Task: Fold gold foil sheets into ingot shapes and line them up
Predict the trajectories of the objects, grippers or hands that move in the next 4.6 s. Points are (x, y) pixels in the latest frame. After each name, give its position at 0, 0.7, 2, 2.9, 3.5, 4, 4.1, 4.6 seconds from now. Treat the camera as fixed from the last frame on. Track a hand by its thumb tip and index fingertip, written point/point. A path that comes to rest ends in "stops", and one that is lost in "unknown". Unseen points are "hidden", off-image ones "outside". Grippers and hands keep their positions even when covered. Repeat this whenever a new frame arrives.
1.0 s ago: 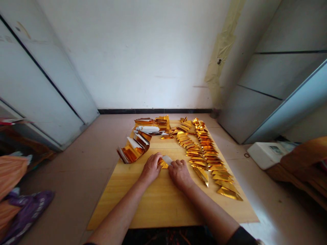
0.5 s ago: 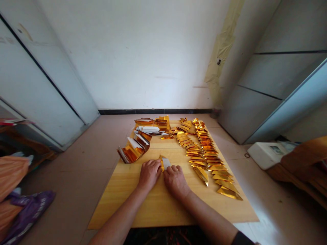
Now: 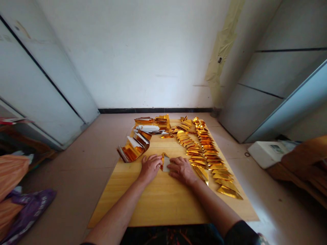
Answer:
right hand: (170, 173)/(167, 167) (167, 167)/(164, 169) (165, 165)/(166, 166) (165, 163)/(167, 165) (169, 162)/(169, 164) (166, 167)/(164, 168) (166, 169)/(165, 169) (169, 167)/(170, 168)

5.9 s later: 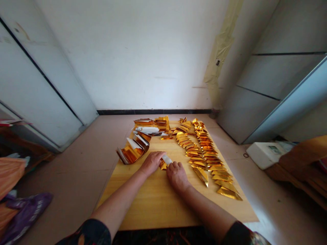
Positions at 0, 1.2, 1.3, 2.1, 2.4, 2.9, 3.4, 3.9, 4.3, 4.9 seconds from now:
left hand: (159, 159)/(167, 154) (161, 162)/(162, 164) (161, 163)/(161, 164) (159, 169)/(159, 168) (160, 168)/(159, 168) (160, 167)/(159, 168) (157, 170)/(160, 168) (159, 166)/(160, 167) (159, 164)/(160, 165) (160, 160)/(162, 158)
right hand: (168, 171)/(168, 171) (170, 168)/(169, 171) (170, 170)/(169, 172) (168, 169)/(169, 171) (168, 171)/(168, 172) (167, 171)/(169, 173) (168, 171)/(168, 172) (169, 167)/(168, 168) (170, 164)/(171, 166) (173, 160)/(173, 161)

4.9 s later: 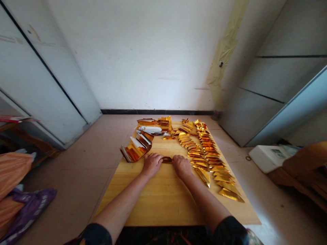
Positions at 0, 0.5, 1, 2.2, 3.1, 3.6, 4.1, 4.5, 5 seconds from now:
left hand: (162, 160)/(164, 158) (162, 160)/(164, 157) (162, 161)/(166, 160) (167, 164)/(167, 163) (170, 163)/(173, 161) (168, 162)/(172, 160) (159, 164)/(166, 164) (162, 166)/(166, 166) (164, 164)/(167, 163)
right hand: (175, 159)/(175, 161) (176, 160)/(176, 161) (174, 161)/(174, 161) (180, 170)/(174, 163) (176, 170)/(171, 165) (172, 169)/(168, 167) (171, 170)/(170, 170) (169, 171)/(166, 166) (172, 166)/(172, 169)

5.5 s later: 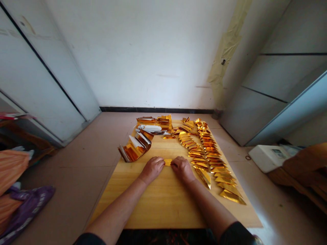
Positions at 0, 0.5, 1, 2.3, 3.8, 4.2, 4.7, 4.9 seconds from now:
gold foil sheet: (168, 162) (167, 162) (168, 162) (168, 162) (168, 160) (169, 160) (170, 153) (170, 146)
left hand: (164, 163)/(165, 165) (163, 162)/(163, 166) (162, 161)/(164, 163) (162, 160)/(163, 163) (163, 161)/(163, 160) (163, 161)/(163, 161) (164, 154)/(164, 152) (163, 151)/(159, 142)
right hand: (173, 164)/(171, 166) (170, 164)/(171, 164) (173, 162)/(174, 164) (173, 162)/(174, 162) (174, 161)/(175, 161) (174, 160)/(175, 161) (176, 153)/(176, 156) (175, 146)/(175, 148)

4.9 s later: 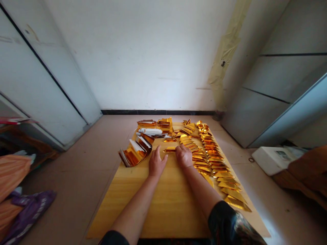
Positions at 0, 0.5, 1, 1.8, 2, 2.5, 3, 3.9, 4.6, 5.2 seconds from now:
gold foil sheet: (171, 150) (169, 142) stops
gold foil sheet: hidden hidden hidden hidden hidden (129, 155) (129, 155) (150, 159) (170, 168) (170, 170)
left hand: (164, 155)/(160, 146) (162, 156)/(159, 147) (162, 156)/(160, 147) (160, 162)/(162, 162) (147, 161)/(147, 162) (135, 161)/(138, 162) (137, 160)/(139, 163) (149, 168)/(151, 167) (163, 178)/(167, 170) (162, 185)/(167, 177)
right hand: (177, 149)/(177, 152) (176, 143)/(176, 144) (176, 141)/(176, 141) (169, 162)/(169, 164) stops

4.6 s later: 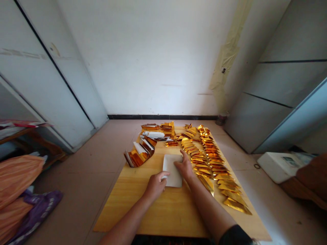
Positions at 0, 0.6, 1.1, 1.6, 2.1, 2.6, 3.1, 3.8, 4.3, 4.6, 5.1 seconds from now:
left hand: (165, 179)/(169, 173) (164, 187)/(169, 179) (167, 174)/(168, 179) (168, 167)/(167, 158) (166, 167)/(164, 159) (165, 164)/(163, 161) (164, 166)/(162, 160) (165, 167)/(163, 162) (166, 167)/(163, 166) (166, 166)/(165, 165) (169, 169)/(170, 168)

